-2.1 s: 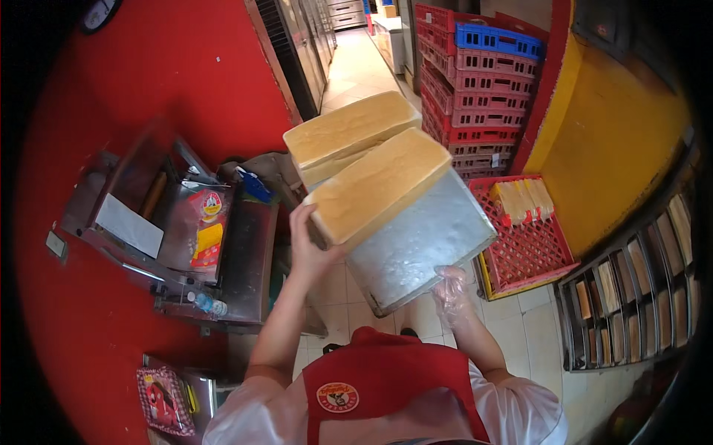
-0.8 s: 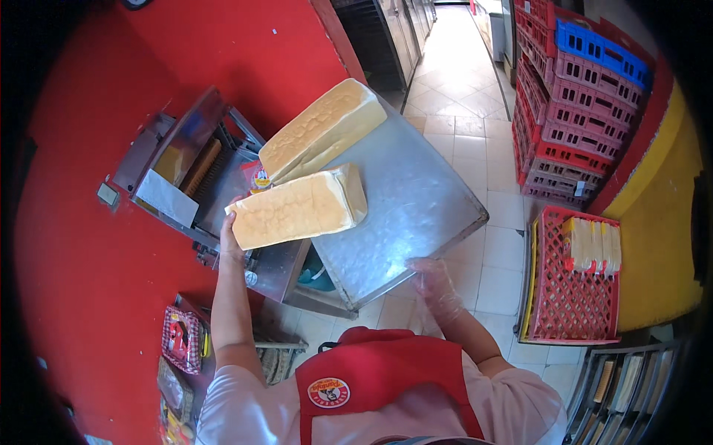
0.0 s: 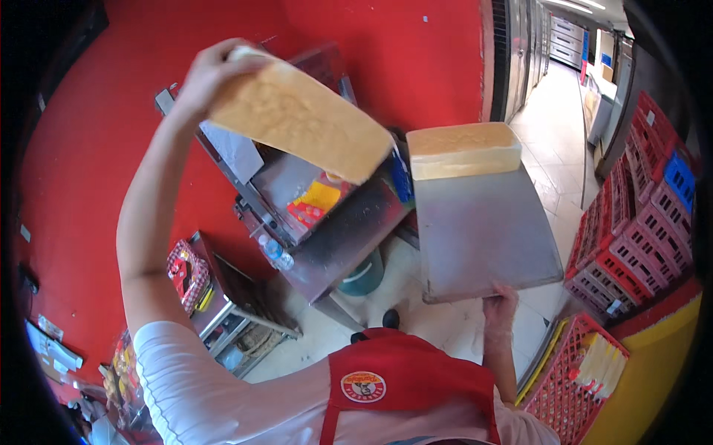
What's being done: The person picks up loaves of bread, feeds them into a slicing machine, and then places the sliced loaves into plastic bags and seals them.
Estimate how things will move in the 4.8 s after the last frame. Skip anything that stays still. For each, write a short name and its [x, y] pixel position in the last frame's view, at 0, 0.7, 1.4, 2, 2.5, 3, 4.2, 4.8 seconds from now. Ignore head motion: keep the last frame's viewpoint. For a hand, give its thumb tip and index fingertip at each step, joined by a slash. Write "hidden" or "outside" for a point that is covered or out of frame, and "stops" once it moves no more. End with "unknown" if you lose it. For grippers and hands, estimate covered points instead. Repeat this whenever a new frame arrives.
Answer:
long golden bread loaf: [299, 115] [243, 76] hidden hidden hidden hidden hidden hidden
long golden bread loaf: [463, 150] [464, 128] [451, 155] [449, 102] [277, 16] [245, 72] stops
metal baking tray: [481, 217] [471, 174] [514, 209] [481, 215] [456, 168] [463, 190] [498, 349] [613, 383]
left hand: [258, 63]/[260, 56] [151, 53]/[141, 61] [420, 174]/[427, 170] [427, 68]/[423, 64] outside [170, 43]/[156, 48] [382, 353]/[388, 351] [484, 321]/[485, 322]
right hand: [500, 287]/[500, 284] [495, 241]/[493, 228] [545, 274]/[547, 258] [524, 271]/[525, 257] [514, 233]/[512, 234] [518, 246]/[517, 245] [504, 376]/[504, 373] [579, 432]/[586, 426]

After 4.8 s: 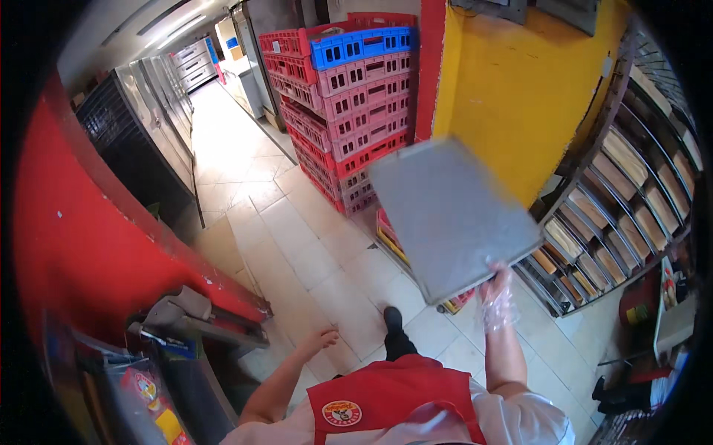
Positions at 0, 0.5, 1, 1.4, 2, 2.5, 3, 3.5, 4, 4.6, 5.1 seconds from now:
metal baking tray: [455, 217] [357, 11] hidden hidden hidden hidden hidden hidden hidden hidden hidden
red and yellow printed plastic bread bag: [167, 423] [167, 423] [167, 423] [167, 423] [167, 423] [189, 431] [137, 418] [132, 411] [136, 412] [141, 414] [138, 390]
left hand: [332, 333]/[335, 330] [314, 268]/[314, 268] [286, 269]/[281, 271] [274, 80]/[289, 49] [167, 391]/[160, 384] [164, 418]/[162, 419] [118, 406]/[119, 410] [132, 422]/[123, 429] [123, 413]/[122, 413] [129, 417]/[129, 422] [121, 378]/[120, 378]
right hand: [490, 263]/[488, 251] [382, 12]/[385, 9] [325, 19]/[329, 21] [200, 120]/[195, 131] [109, 333]/[111, 338] [132, 363]/[136, 363] [118, 371]/[134, 388] [131, 407]/[126, 407] [122, 405]/[121, 407] [80, 336]/[79, 332] [81, 299]/[82, 288]

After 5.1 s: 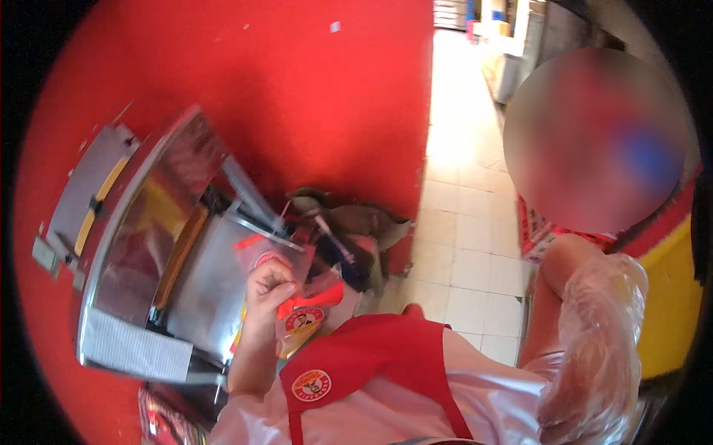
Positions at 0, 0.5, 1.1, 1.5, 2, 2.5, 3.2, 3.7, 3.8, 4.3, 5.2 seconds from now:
long golden bread loaf: [180, 256] [180, 256] [180, 256] [180, 256] [180, 256] [180, 256] [180, 256] [186, 267] [186, 270] [190, 270] [191, 266]
red and yellow printed plastic bread bag: [306, 314] [346, 290] [300, 373] [292, 380] [293, 338] [283, 267] [297, 296] [238, 363] [238, 366] [237, 361] [241, 361]
left hand: [293, 286]/[288, 282] [344, 290]/[344, 285] [309, 364]/[308, 359] [296, 430]/[283, 411] [360, 421]/[369, 400] [263, 298]/[268, 287] [285, 311]/[293, 297] [168, 308]/[163, 312] [169, 303]/[164, 308] [174, 294]/[173, 308] [179, 292]/[175, 295]

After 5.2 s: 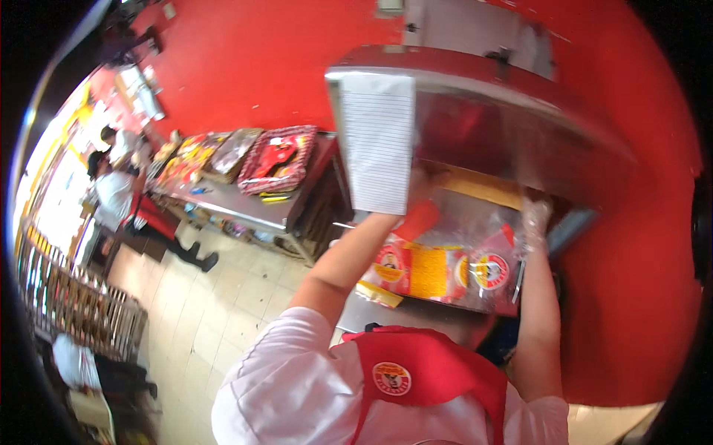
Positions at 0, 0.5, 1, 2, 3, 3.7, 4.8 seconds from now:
long golden bread loaf: [479, 187] [483, 189] [475, 187] [474, 187] [439, 288] [430, 320] [430, 320]
red and yellow printed plastic bread bag: [393, 256] [400, 257] [395, 261] [402, 264] [375, 338] [366, 365] [433, 305]
left hand: [450, 179]/[443, 171] [458, 182]/[449, 172] [451, 185]/[433, 162] [442, 188]/[425, 158] [383, 335]/[408, 290] [406, 342]/[390, 330] [399, 268]/[401, 268]
right hand: [521, 186]/[537, 178] [523, 186]/[539, 181] [511, 192]/[529, 181] [503, 194]/[534, 184] [489, 308]/[474, 294] [468, 327]/[481, 305] [460, 269]/[447, 267]

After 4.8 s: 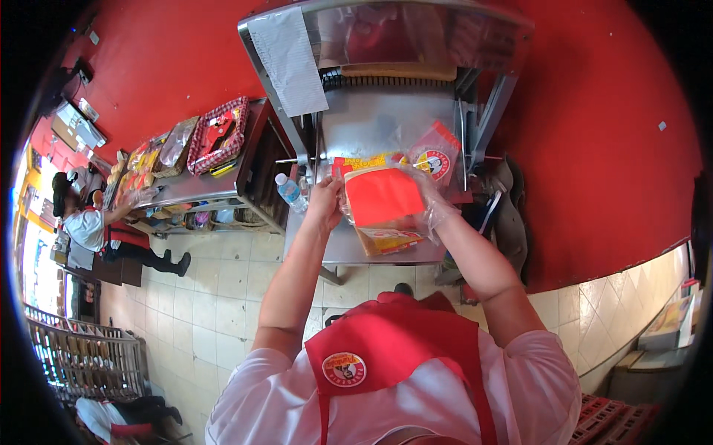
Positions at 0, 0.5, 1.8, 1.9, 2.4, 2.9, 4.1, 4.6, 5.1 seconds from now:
long golden bread loaf: [382, 209] [380, 214] [353, 245] [354, 253] [382, 244] [391, 232] [456, 190] [532, 96] [480, 280]
red and yellow printed plastic bread bag: [384, 206] [381, 218] [353, 248] [355, 258] [378, 242] [379, 219] [415, 203] [457, 138] [435, 235]
left hand: [342, 178]/[343, 178] [352, 200]/[356, 192] [335, 266]/[345, 257] [316, 265]/[324, 254] [349, 216]/[347, 212] [377, 172]/[372, 162] [422, 135]/[413, 130] [469, 82]/[460, 75] [506, 125]/[490, 103]
right hand: [400, 164]/[388, 168] [399, 182]/[390, 182] [387, 219]/[377, 208] [396, 228]/[383, 218] [398, 226]/[367, 234] [395, 181]/[383, 151] [507, 111]/[508, 122] [492, 107]/[487, 117] [428, 157]/[394, 139]

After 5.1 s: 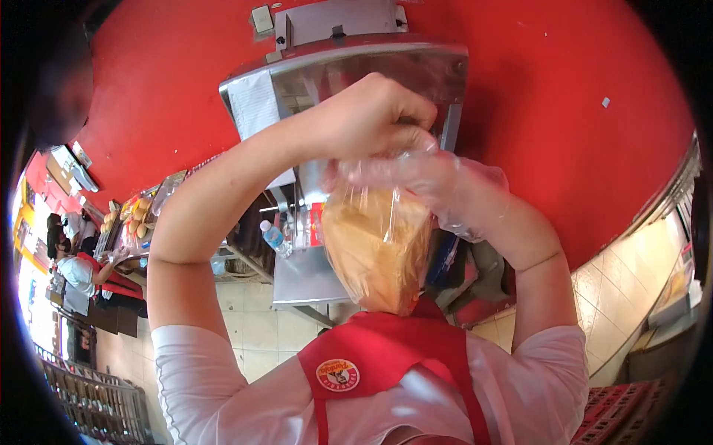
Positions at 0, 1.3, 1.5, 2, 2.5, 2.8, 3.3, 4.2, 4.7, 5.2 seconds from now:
long golden bread loaf: [379, 249] [327, 341] [362, 352] [500, 385] [491, 300] [485, 295] [470, 306] [488, 435] outside outside
red and yellow printed plastic bread bag: [379, 245] [327, 341] [362, 352] [500, 385] [490, 297] [484, 293] [469, 304] [488, 436] outside outside
left hand: [427, 147]/[412, 132] [291, 220]/[285, 209] [362, 271]/[402, 267] [525, 347]/[551, 363] [460, 261]/[454, 257] [447, 256]/[440, 260] [425, 268]/[424, 272] [486, 366]/[494, 365] outside outside
right hand: [358, 183]/[337, 175] [272, 230]/[285, 248] [388, 215]/[362, 232] [578, 291]/[567, 275] [467, 266]/[464, 265] [463, 270]/[456, 266] [445, 281]/[444, 280] [498, 429]/[499, 425] outside outside

